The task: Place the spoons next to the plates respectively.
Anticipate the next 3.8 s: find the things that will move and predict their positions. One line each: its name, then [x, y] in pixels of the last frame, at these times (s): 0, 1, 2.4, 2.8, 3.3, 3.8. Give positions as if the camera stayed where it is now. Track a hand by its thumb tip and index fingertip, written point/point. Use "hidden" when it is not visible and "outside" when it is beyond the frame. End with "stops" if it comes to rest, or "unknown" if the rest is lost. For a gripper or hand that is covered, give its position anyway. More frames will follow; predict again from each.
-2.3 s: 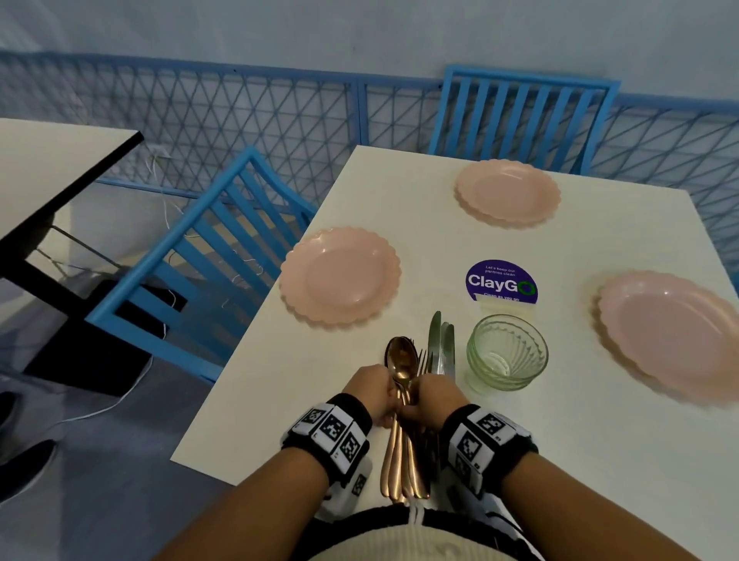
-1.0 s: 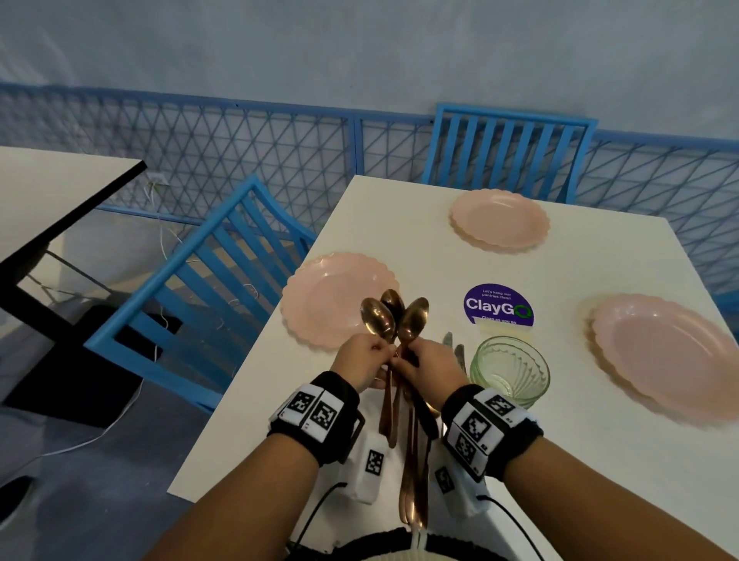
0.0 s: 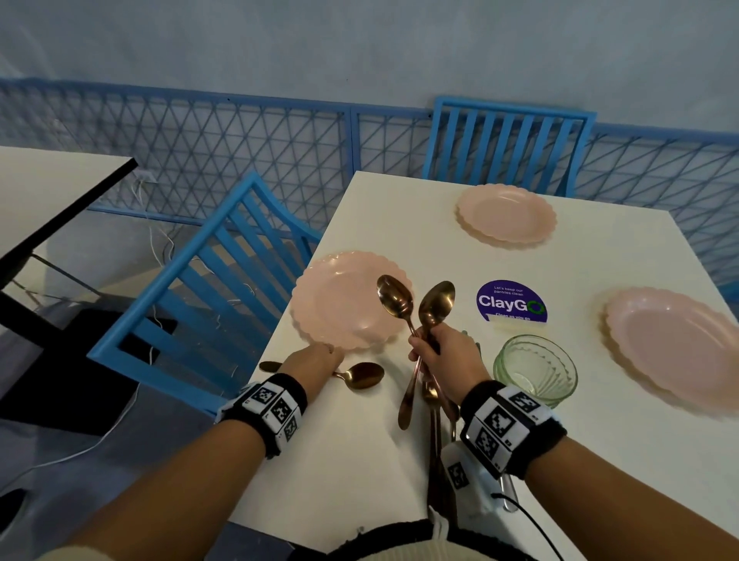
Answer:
copper spoon: [324, 371] [355, 383] hidden hidden hidden hidden
copper spoon: [417, 340] [431, 331] [447, 217] [438, 230] [439, 216] [445, 204]
copper spoon: [420, 350] [433, 348] [598, 294] [584, 311] [568, 306] [570, 309]
left hand: [325, 370]/[333, 360] [416, 320]/[412, 331] [447, 215]/[445, 225] [438, 226]/[441, 227] [441, 225]/[427, 219] [447, 200]/[433, 203]
right hand: [411, 333]/[410, 337] [427, 326]/[425, 330] [603, 295]/[585, 288] [585, 317]/[571, 308] [565, 317]/[546, 302] [572, 311]/[556, 304]

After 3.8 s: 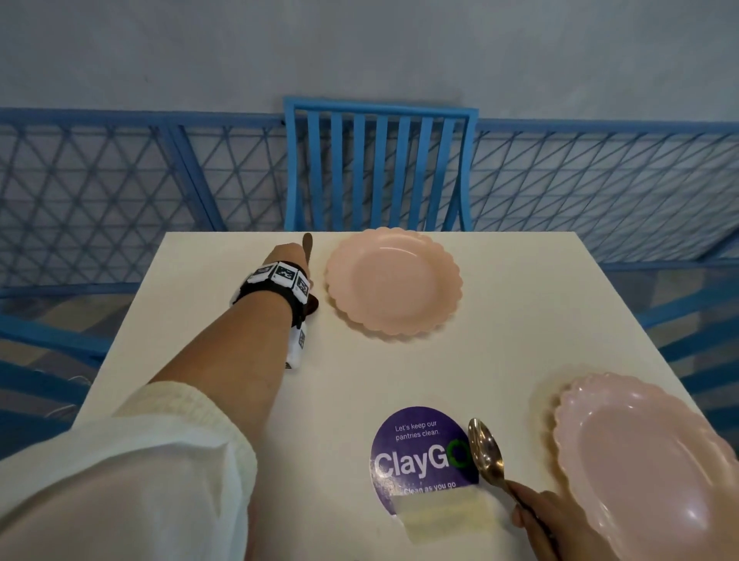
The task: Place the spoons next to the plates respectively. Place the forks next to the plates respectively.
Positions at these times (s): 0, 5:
copper spoon: [516, 495] [594, 354]
left hand: [309, 269]/[292, 275] outside
right hand: [519, 499]/[493, 485] outside

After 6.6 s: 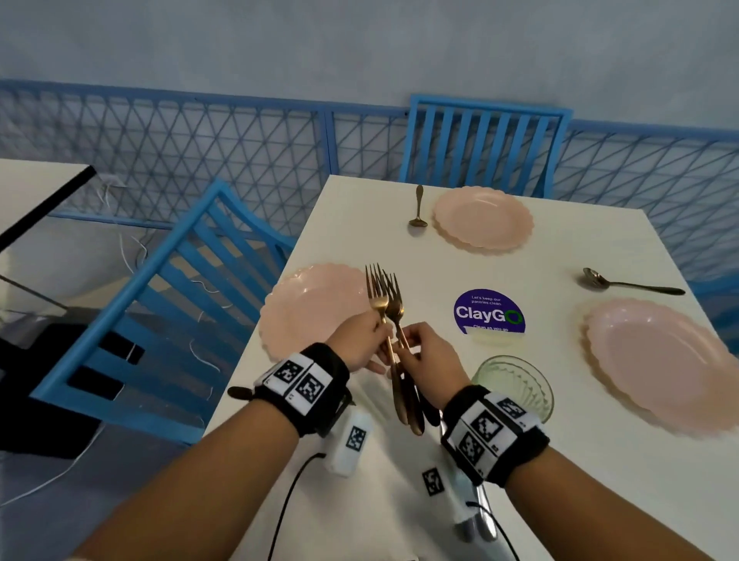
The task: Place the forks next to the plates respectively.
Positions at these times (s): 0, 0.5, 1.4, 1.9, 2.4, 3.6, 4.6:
copper fork: [389, 345] [353, 247] [345, 263] [339, 262] stops
copper fork: [406, 352] [413, 331] [412, 323] [411, 311] [480, 340] [696, 460] [708, 444]
copper fork: [400, 349] [408, 330] [407, 323] [405, 311] [466, 344] [655, 448] [643, 437]
left hand: [391, 321]/[394, 335] [348, 243]/[351, 243] [345, 253]/[348, 258] [392, 253]/[392, 261] [465, 317]/[472, 340] [646, 415]/[661, 442] [635, 410]/[648, 434]
right hand: [398, 341]/[398, 332] [406, 323]/[405, 314] [404, 317]/[405, 308] [401, 303]/[405, 294] [467, 326]/[462, 322] [681, 453]/[667, 446] [697, 440]/[686, 437]

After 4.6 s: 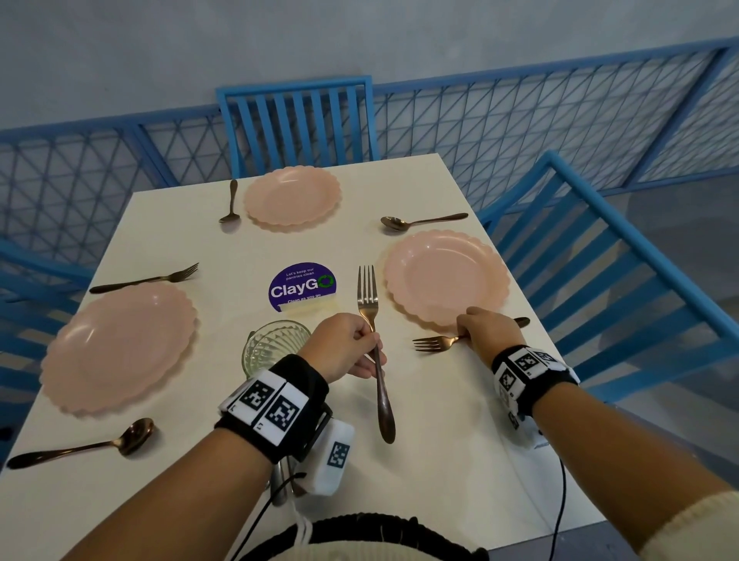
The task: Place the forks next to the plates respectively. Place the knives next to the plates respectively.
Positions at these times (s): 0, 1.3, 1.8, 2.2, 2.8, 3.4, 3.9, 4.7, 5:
copper fork: [376, 353] hidden hidden hidden hidden [346, 188] stops
silver table knife: hidden [283, 415] [283, 415] [283, 415] [283, 415] [283, 415] [283, 415] [286, 396] [282, 392]
silver table knife: hidden [275, 424] [275, 424] [275, 424] [275, 424] [275, 424] [275, 424] [247, 407] [242, 404]
silver table knife: hidden [311, 429] [311, 429] [311, 429] [311, 429] [311, 429] [311, 429] [301, 396] [295, 390]

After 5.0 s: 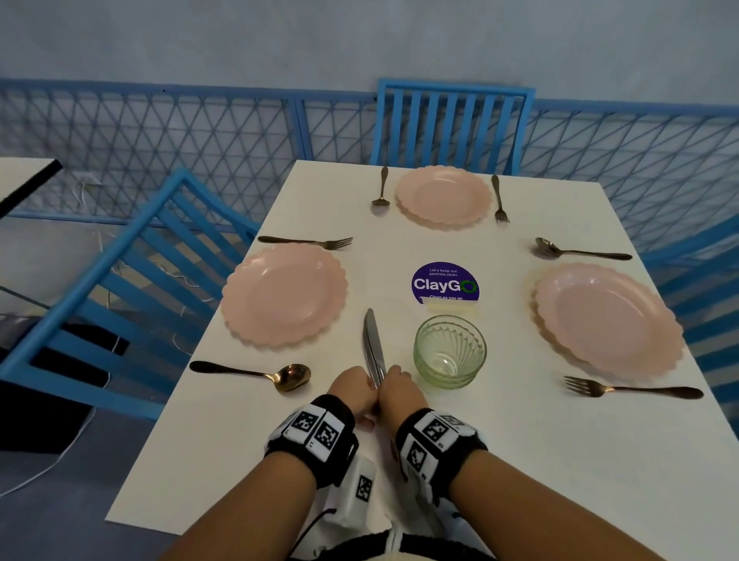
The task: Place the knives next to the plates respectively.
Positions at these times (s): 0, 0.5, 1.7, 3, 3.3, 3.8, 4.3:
silver table knife: [374, 376] [371, 377] [321, 311] [279, 354] [277, 354] [274, 354] [271, 356]
silver table knife: [379, 379] [375, 381] [351, 327] stops
silver table knife: [382, 377] [384, 374] [377, 306] [384, 309] stops
left hand: [372, 396]/[376, 404] [377, 396]/[377, 408] [304, 323]/[313, 326] [251, 350]/[257, 346] [250, 349]/[259, 343] [242, 363]/[250, 360] [269, 348]/[268, 346]
right hand: [383, 389]/[392, 374] [380, 395]/[387, 389] [342, 324]/[343, 327] [339, 326]/[342, 329] [340, 329]/[343, 331] stops

